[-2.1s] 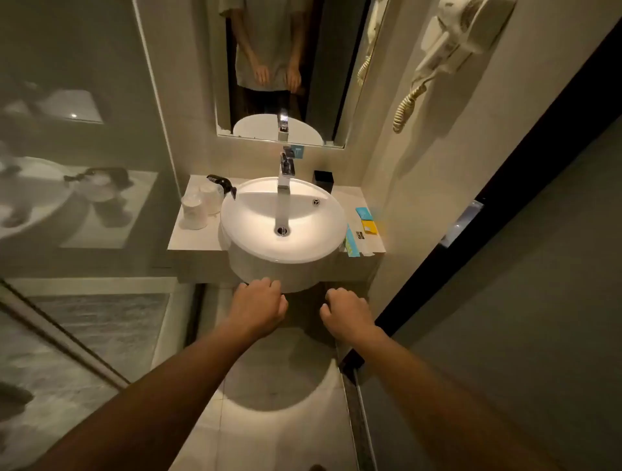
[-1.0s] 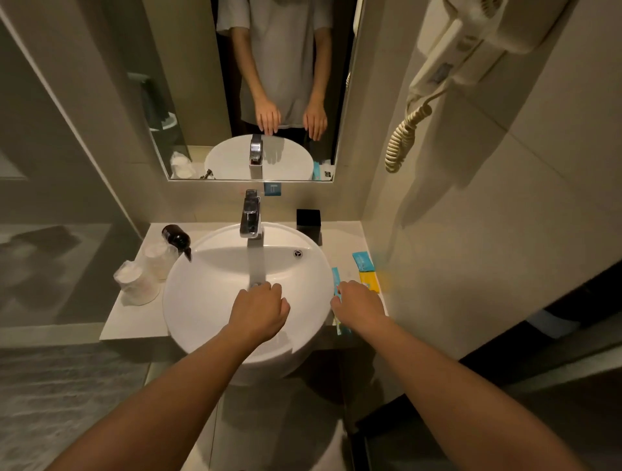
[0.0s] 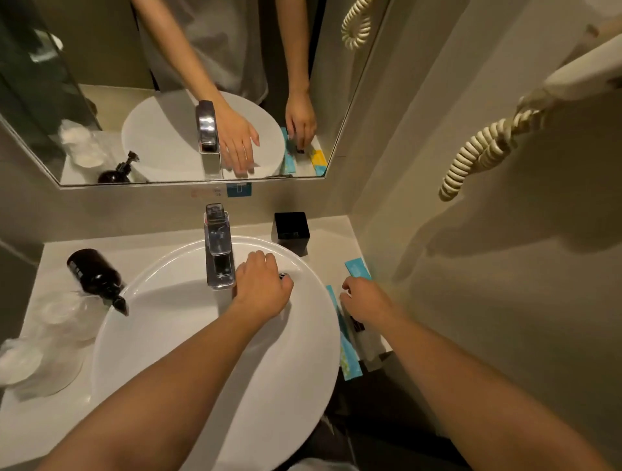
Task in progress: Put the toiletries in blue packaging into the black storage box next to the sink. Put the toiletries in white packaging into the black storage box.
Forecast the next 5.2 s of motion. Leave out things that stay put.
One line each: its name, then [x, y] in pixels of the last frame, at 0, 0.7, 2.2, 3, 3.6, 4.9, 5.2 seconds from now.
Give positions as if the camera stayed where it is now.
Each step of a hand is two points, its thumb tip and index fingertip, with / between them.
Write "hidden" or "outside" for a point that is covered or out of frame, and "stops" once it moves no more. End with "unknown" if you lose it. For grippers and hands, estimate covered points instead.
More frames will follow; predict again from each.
long blue toiletry packet with yellow dots: [346, 342] [346, 342] [290, 196] [287, 206] stops
long white toiletry packet: [363, 335] [363, 335] [363, 335] [363, 335] [363, 335] [354, 326] [353, 324]
left hand: [285, 272]/[270, 265] [288, 266]/[260, 243] stops
right hand: [346, 292]/[346, 287] [326, 298]/[337, 294] [296, 186]/[297, 186] [293, 196]/[292, 192] [358, 263]/[359, 264] [339, 293]/[351, 289] [342, 292]/[348, 293]

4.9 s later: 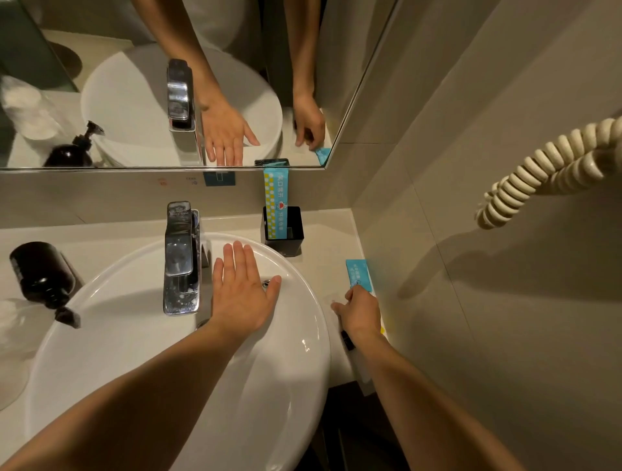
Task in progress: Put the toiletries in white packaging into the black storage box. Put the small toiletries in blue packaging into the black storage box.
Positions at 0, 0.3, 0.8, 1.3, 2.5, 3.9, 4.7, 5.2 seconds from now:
long white toiletry packet: [349, 342] [348, 340] [341, 289] [304, 166] [291, 198] stops
small blue sachet: [359, 274] [359, 274] [359, 274] [359, 274] [359, 274] [338, 276] [286, 212] [285, 230]
right hand: [334, 303]/[348, 298] [338, 302]/[344, 304] [344, 255]/[344, 260] [317, 137]/[320, 143] [315, 193]/[318, 188] [345, 269]/[349, 267] [301, 204]/[300, 207] [300, 225]/[301, 227]

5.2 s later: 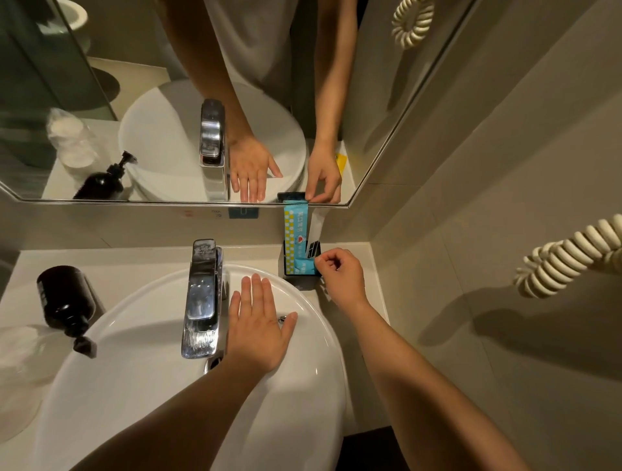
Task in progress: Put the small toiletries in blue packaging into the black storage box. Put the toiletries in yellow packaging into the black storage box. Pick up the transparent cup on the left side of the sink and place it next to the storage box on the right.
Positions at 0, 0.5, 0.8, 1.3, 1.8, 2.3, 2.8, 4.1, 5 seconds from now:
small yellow sachet: [378, 369] [378, 369] [378, 369] [373, 367] [357, 337] [318, 240] [306, 255] [306, 266] [306, 266]
left hand: [291, 309]/[261, 276] [292, 311]/[261, 279] [292, 312]/[261, 280] [290, 312]/[260, 278] [290, 310]/[260, 277] [290, 310]/[260, 277] [290, 310]/[260, 276] [292, 314]/[271, 280] outside/[211, 429]
right hand: [320, 260]/[320, 262] [344, 271]/[345, 273] [368, 325]/[375, 323] [369, 365]/[382, 361] [362, 321]/[368, 326] [334, 226]/[329, 238] [320, 241]/[315, 249] [323, 303]/[336, 274] outside/[297, 401]

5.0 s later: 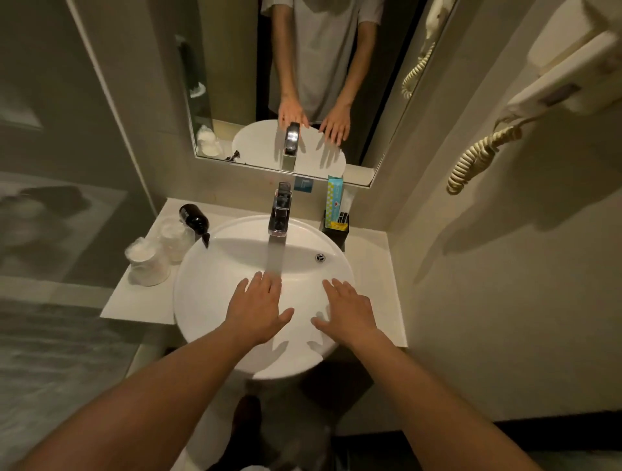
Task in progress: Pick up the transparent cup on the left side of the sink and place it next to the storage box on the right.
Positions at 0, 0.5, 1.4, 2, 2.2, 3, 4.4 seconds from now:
transparent plastic-wrapped cup: [147, 261] [147, 261] [152, 255] [153, 260] [148, 256] [253, 211] [385, 229]
left hand: [291, 306]/[276, 279] [196, 303]/[170, 289] [145, 269]/[129, 248] [144, 270]/[142, 250] [140, 267]/[137, 245] [250, 228]/[251, 199] [385, 237]/[384, 221]
right hand: [312, 316]/[326, 278] [235, 302]/[247, 264] [154, 264]/[167, 245] [147, 264]/[154, 250] [139, 262]/[149, 247] [256, 222]/[262, 202] [388, 237]/[394, 222]

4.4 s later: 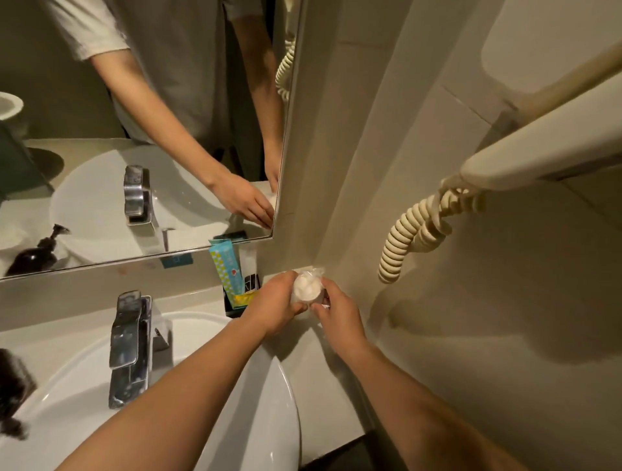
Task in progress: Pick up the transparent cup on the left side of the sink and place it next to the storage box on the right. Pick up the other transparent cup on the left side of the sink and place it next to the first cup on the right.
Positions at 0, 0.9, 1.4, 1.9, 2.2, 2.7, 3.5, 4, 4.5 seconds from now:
left hand: [309, 305]/[303, 279] [296, 296]/[292, 283] [297, 294]/[289, 282] [293, 331]/[287, 309] [250, 423]/[230, 378] outside outside outside outside
right hand: [313, 305]/[315, 279] [314, 289]/[303, 274] [315, 286]/[305, 268] [314, 318]/[312, 282] [270, 413]/[263, 360] outside outside outside outside

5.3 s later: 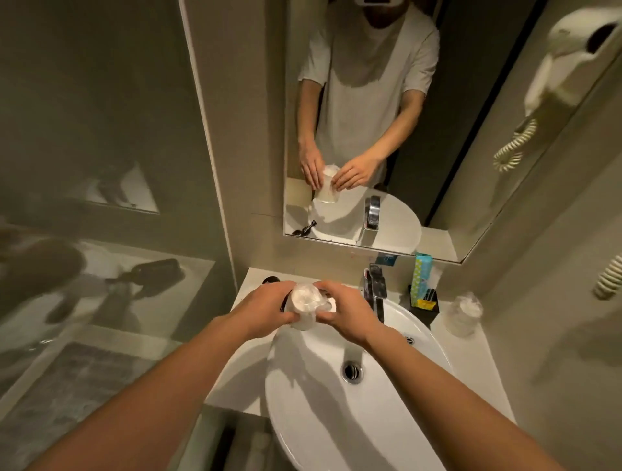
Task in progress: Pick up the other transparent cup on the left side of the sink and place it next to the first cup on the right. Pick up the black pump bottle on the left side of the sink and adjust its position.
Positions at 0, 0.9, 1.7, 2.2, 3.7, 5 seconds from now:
transparent plastic-wrapped cup: [306, 304] [506, 370] [479, 340] [473, 337] stops
left hand: [301, 318]/[305, 295] [504, 384]/[503, 353] [474, 348]/[476, 331] [466, 343]/[467, 329] [403, 398]/[388, 369] [254, 320]/[254, 290]
right hand: [312, 316]/[311, 288] [519, 389]/[519, 353] [492, 350]/[487, 330] [481, 340]/[477, 326] [438, 414]/[444, 376] [296, 324]/[294, 293]

